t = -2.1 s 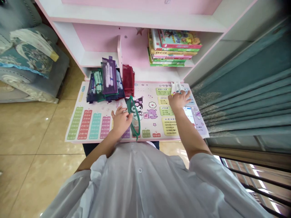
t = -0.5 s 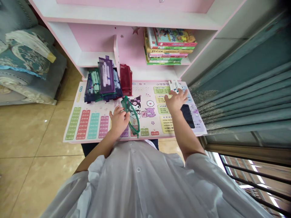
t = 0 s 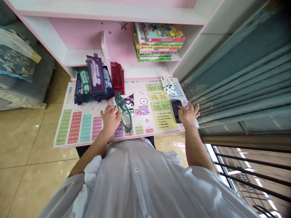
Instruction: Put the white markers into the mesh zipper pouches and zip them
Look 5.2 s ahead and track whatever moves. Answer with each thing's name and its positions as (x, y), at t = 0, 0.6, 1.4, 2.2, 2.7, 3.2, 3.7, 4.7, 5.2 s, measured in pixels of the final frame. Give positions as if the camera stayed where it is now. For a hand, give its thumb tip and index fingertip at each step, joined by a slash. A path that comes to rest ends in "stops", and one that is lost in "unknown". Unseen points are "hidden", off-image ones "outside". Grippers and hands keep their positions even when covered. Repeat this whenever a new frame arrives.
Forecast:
white marker: hidden (163, 84) (160, 86) (125, 111) (125, 110) hidden hidden hidden hidden
white marker: hidden hidden hidden hidden hidden (161, 85) (161, 85) (140, 95) (124, 110)
right hand: (181, 111)/(179, 108) (163, 94)/(165, 92) (159, 92)/(160, 93) (127, 120)/(129, 122) (124, 120)/(126, 119) (135, 105)/(135, 107) (161, 93)/(162, 93) (144, 103)/(144, 105) (127, 118)/(127, 119)

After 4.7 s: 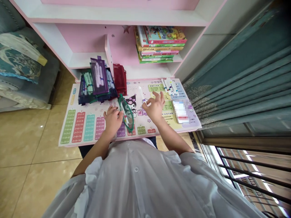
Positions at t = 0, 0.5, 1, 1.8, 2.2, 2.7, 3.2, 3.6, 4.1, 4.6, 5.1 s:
green mesh zipper pouch: (126, 114) (126, 114) (126, 112) (127, 114) (127, 114) (127, 114) (126, 113) (125, 113) (124, 116) (123, 119) (115, 117)
white marker: (142, 96) (127, 110) (126, 110) hidden hidden hidden hidden hidden hidden hidden hidden
white marker: hidden hidden (164, 85) (164, 85) (163, 85) (155, 87) (128, 114) (124, 110) hidden hidden hidden
left hand: (122, 111)/(122, 116) (121, 112)/(122, 116) (122, 112)/(122, 116) (121, 112)/(122, 117) (121, 112)/(121, 117) (121, 112)/(121, 117) (120, 112)/(121, 117) (121, 113)/(121, 116) (118, 115)/(120, 117) (117, 116)/(120, 118) (131, 114)/(132, 113)
right hand: (146, 103)/(146, 106) (130, 118)/(130, 119) (125, 119)/(127, 118) (165, 93)/(166, 92) (165, 92)/(165, 92) (157, 96)/(157, 98) (134, 120)/(136, 122) (128, 120)/(128, 120) (129, 114)/(128, 114) (137, 109)/(134, 105) (136, 115)/(138, 115)

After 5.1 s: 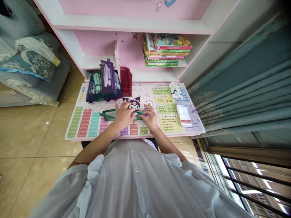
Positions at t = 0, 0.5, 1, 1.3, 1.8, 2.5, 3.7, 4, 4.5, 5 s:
green mesh zipper pouch: (119, 115) (120, 116) (119, 117) (119, 116) (118, 116) (123, 116) stops
left hand: (135, 113)/(135, 113) (142, 114)/(142, 114) (137, 113)/(138, 115) (135, 113)/(138, 116) (137, 112)/(137, 116) (133, 113)/(132, 116) (128, 112)/(128, 116) (127, 112)/(126, 116) (124, 112)/(123, 116) (123, 112)/(122, 115)

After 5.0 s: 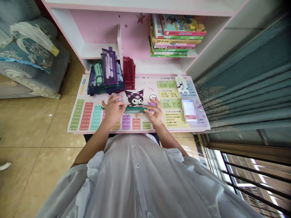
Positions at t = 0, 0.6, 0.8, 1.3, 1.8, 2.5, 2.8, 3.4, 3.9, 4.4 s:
left hand: (125, 105)/(124, 109) (122, 105)/(121, 109) (121, 105)/(120, 109) (119, 105)/(118, 109) (115, 104)/(114, 108) (112, 104)/(111, 107) (108, 103)/(108, 106) (105, 103)/(103, 106) (107, 105)/(105, 105) (120, 111)/(120, 110)

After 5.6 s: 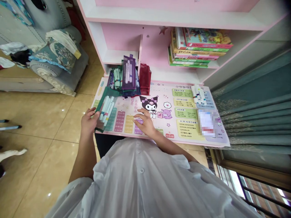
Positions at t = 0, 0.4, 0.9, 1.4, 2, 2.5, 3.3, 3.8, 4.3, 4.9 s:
green mesh zipper pouch: (106, 109) (113, 115) (118, 103) (118, 103) (116, 103) stops
red mesh zipper pouch: (145, 79) (145, 79) (145, 79) (145, 79) (145, 79) (149, 84) (158, 97) (152, 112) (152, 113) (157, 114)
left hand: (98, 113)/(100, 113) (110, 113)/(107, 113) (112, 99)/(107, 98) (112, 101)/(108, 99) (124, 106)/(122, 106) (131, 110)/(129, 111) (141, 107)/(136, 103) (135, 110)/(132, 105) (135, 113)/(133, 115) (134, 117)/(134, 118)
right hand: (133, 120)/(133, 118) (130, 112)/(133, 109) (130, 104)/(133, 107) (131, 105)/(133, 105) (146, 86)/(152, 86) unknown

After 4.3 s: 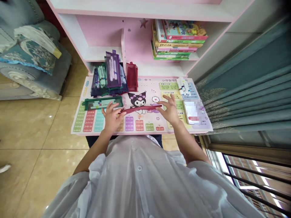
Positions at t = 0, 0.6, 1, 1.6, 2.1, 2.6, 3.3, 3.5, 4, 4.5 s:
red mesh zipper pouch: (141, 109) (145, 109) (145, 109) (145, 109) (146, 109) (146, 109) (140, 111) (140, 111) (136, 111) (133, 111)
right hand: (157, 107)/(156, 105) (122, 111)/(125, 112) (124, 113)/(124, 115) (126, 113)/(126, 115) (127, 113)/(127, 115) (128, 113)/(127, 115) (131, 111)/(131, 113) (132, 111)/(131, 114) (133, 111)/(133, 113) (135, 110)/(135, 112)

